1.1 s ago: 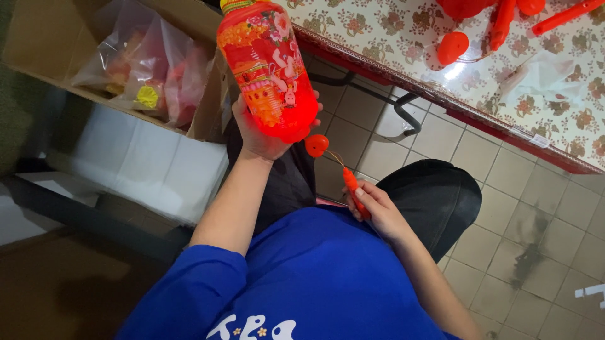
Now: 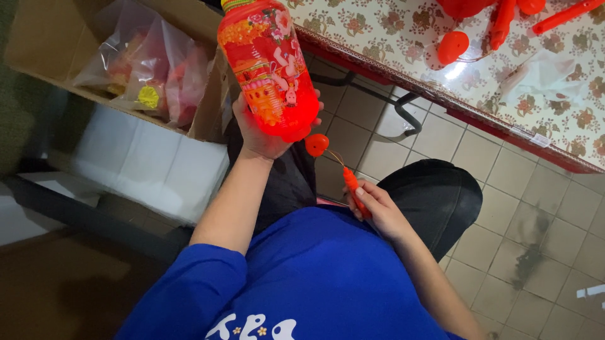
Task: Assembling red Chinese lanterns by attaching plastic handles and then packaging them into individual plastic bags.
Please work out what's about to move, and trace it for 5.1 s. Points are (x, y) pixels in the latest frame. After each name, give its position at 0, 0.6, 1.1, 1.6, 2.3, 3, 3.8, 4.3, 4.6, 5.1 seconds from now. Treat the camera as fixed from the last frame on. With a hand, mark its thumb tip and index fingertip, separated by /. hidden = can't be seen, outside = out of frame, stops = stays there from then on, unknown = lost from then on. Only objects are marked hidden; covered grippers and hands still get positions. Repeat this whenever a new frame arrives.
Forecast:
red printed plastic lantern: (268, 71) (268, 71) (270, 71) (268, 71) (267, 73) (268, 74) outside outside outside outside
red plastic lantern handle with wired cap: (356, 193) (357, 193) (357, 194) (357, 194) (357, 194) (357, 195) (417, 150) (421, 149) (414, 153) (397, 127)
left hand: (240, 88)/(285, 71) (241, 91)/(287, 75) (242, 92)/(288, 75) (239, 91)/(285, 74) (240, 91)/(287, 74) (240, 89)/(287, 74) (290, 16)/(340, 23) (294, 44)/(298, 48) (347, 50)/(307, 13) outside
right hand: (356, 189)/(343, 195) (356, 189)/(343, 195) (357, 189)/(343, 194) (357, 190)/(344, 196) (357, 189)/(343, 196) (358, 190)/(344, 196) (424, 146)/(397, 147) (431, 146)/(399, 145) (423, 148)/(397, 149) (405, 120)/(382, 123)

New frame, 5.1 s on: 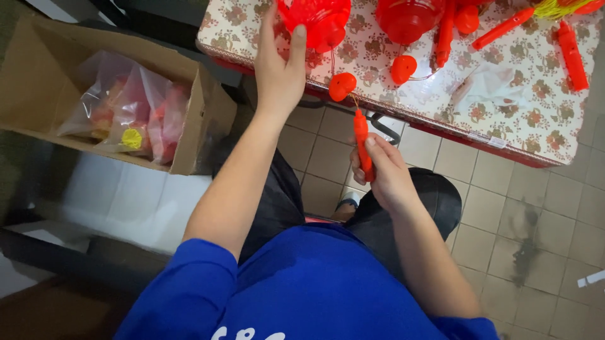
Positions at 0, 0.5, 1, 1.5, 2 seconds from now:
left hand: (298, 32)/(277, 3) (323, 111)/(328, 111) (351, 128)/(360, 123) (351, 121)/(364, 119) (347, 112)/(360, 104)
right hand: (368, 138)/(349, 142) (367, 137)/(344, 142) (362, 132)/(342, 148) stops

